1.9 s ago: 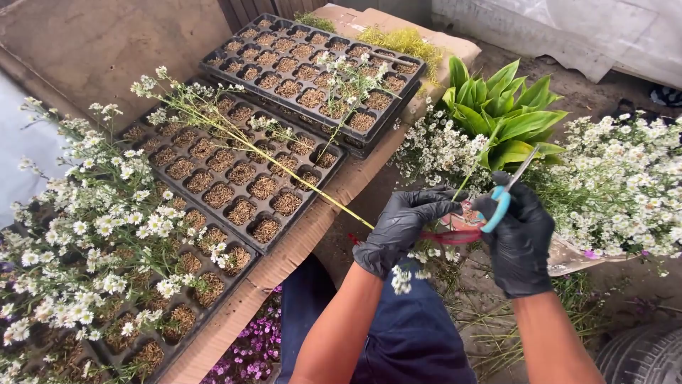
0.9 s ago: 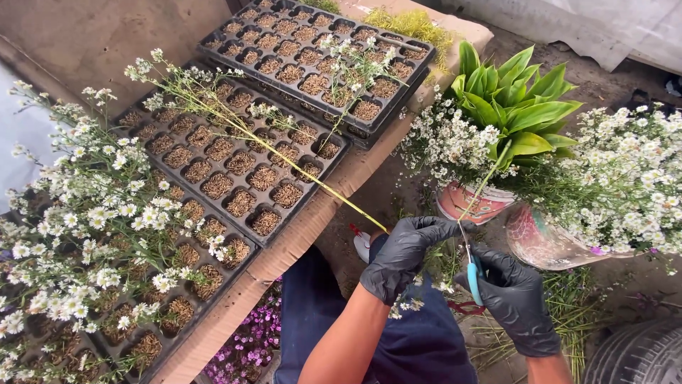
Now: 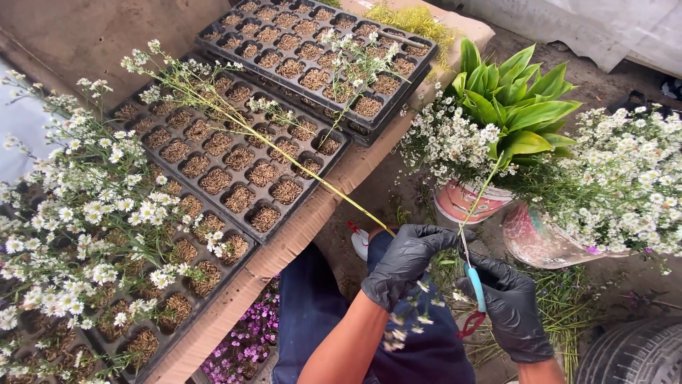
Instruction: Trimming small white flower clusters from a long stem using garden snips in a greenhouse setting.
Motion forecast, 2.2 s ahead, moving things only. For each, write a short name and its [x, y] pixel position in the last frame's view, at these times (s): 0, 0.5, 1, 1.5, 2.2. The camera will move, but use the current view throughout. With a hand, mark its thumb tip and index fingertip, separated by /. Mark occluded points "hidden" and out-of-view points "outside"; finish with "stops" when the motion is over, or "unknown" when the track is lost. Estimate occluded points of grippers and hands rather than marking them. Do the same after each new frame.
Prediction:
teal-handled scissors: [472, 275] [463, 281] [466, 294] [480, 295] [476, 245]
white flower sprig with branching clusters: [437, 275] [436, 287] [440, 294] [435, 309] [425, 305]
left hand: [457, 237]/[461, 236] [463, 249]/[477, 246] [471, 260]/[483, 257] [465, 264]/[472, 268] [452, 263]/[462, 250]
right hand: [461, 285]/[467, 255] [460, 286]/[464, 262] [460, 297]/[467, 280] [470, 297]/[483, 278] [460, 257]/[466, 234]

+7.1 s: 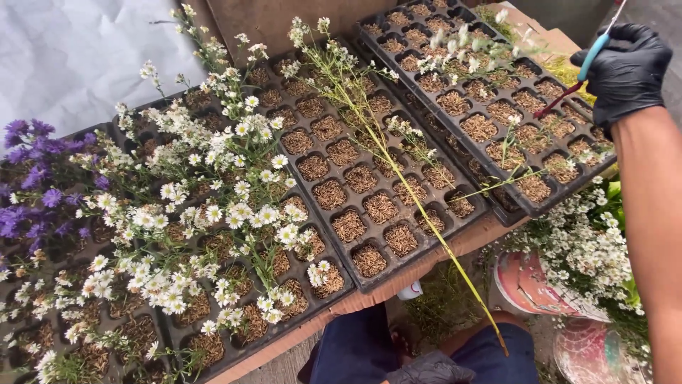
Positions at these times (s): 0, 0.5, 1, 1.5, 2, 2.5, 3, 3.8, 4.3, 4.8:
teal-handled scissors: [600, 43] [610, 58] outside [462, 351] [438, 345] [427, 332] [442, 352] [449, 363] stops
white flower sprig with branching clusters: [480, 47] [470, 63] stops
thin white flower sprig: hidden hidden hidden hidden hidden hidden hidden [619, 221] [587, 179] [512, 67]
long yellow-green flower stem: [390, 162] [390, 162] [390, 162] [390, 162] [391, 167] [389, 177] stops
right hand: [591, 44]/[599, 34] [589, 54]/[630, 43] outside [461, 356]/[468, 351] [455, 349]/[449, 336] [519, 322]/[516, 313] [537, 216]/[549, 213] [627, 216]/[615, 204] [609, 168]/[592, 162] [521, 87]/[511, 77]

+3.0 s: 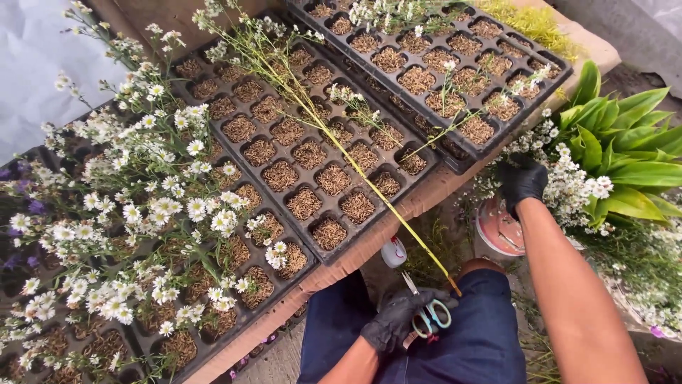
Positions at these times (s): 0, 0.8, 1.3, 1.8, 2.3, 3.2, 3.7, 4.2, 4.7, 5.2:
teal-handled scissors: [425, 309] [432, 319] stops
thin white flower sprig: hidden [566, 147] [525, 110] [439, 9] [443, 24] [439, 24] [439, 24] [439, 24] [439, 24] hidden
left hand: [431, 293]/[446, 296] [446, 303]/[459, 308] [447, 302]/[461, 310] [443, 303]/[460, 312] [440, 302]/[456, 310] [445, 306]/[458, 316] stops
right hand: [498, 160]/[510, 155] [572, 140]/[560, 130] [541, 93]/[525, 90] [450, 28]/[439, 20] [464, 46]/[455, 40] [512, 48]/[512, 57] [534, 15]/[567, 39] [512, 12]/[516, 24] [457, 8]/[458, 9] [437, 83]/[461, 91]

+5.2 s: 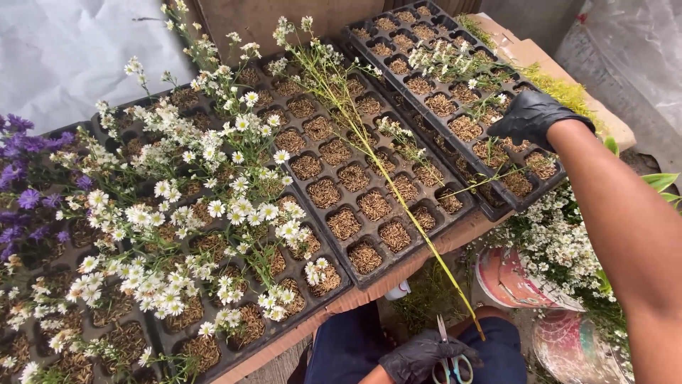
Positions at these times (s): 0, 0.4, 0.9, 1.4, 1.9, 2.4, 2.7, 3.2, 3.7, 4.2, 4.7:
right hand: [487, 130]/[510, 142] [494, 135]/[508, 140] [483, 135]/[507, 144] [503, 127]/[511, 135] [507, 114]/[520, 127] [504, 118]/[516, 119] [503, 117]/[513, 122] [506, 108]/[514, 117] [504, 116]/[505, 118] [439, 165]/[449, 171] [435, 174]/[442, 189]

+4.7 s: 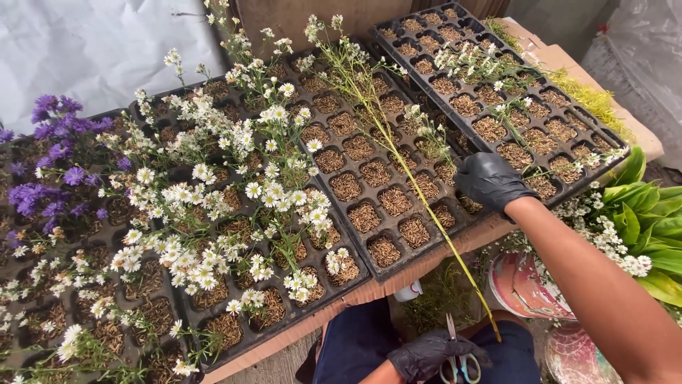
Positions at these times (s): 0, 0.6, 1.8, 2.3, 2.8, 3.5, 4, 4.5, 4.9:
teal-handled scissors: [456, 355] outside [547, 381] [538, 369] [527, 364] [538, 369] [526, 364] [521, 360] [515, 352]
white flower sprig with wilted brown buds: [430, 134] [597, 194] [641, 324] [589, 304] [575, 298] [588, 303] [582, 299] [563, 283] [570, 286]
left hand: [473, 345]/[485, 357] outside outside/[593, 379] [579, 372]/[570, 382] [564, 366]/[560, 378] [584, 370]/outside [571, 368]/[564, 372] [559, 356]/[548, 361] [556, 354]/[548, 356]
right hand: [454, 175]/[461, 190] [575, 276]/[571, 271] outside/[575, 381] outside/[563, 369] [569, 370]/[584, 357] [583, 371]/[577, 363] [588, 375]/[581, 360] outside [597, 369]/[618, 372]

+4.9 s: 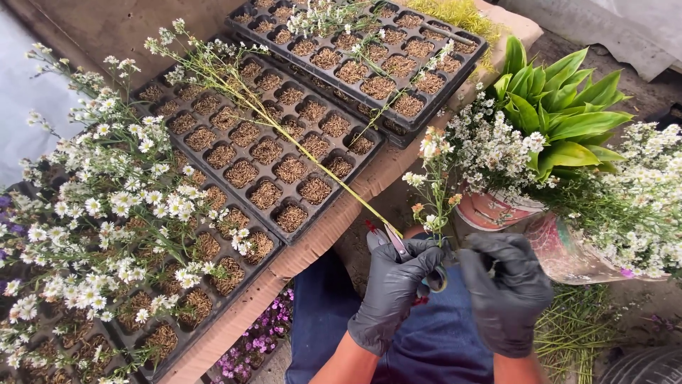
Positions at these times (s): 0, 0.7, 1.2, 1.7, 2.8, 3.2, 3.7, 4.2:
white flower sprig with wilted brown buds: [435, 187] [450, 192] [435, 185] [444, 192] [432, 183] [440, 185] [443, 190] [441, 191]
left hand: [440, 249]/[437, 253] [442, 245]/[446, 245] [433, 244]/[438, 251] [439, 250]/[444, 246] [435, 247]/[446, 259] [446, 253]/[451, 261] [443, 257]/[447, 266] [449, 261]/[451, 271]
right hand: [463, 247]/[473, 242] [442, 243]/[449, 239] [451, 246]/[454, 244] [446, 245]/[457, 244] [499, 256]/[494, 258] [485, 233]/[489, 214] [456, 233]/[467, 221] [459, 234]/[462, 221]

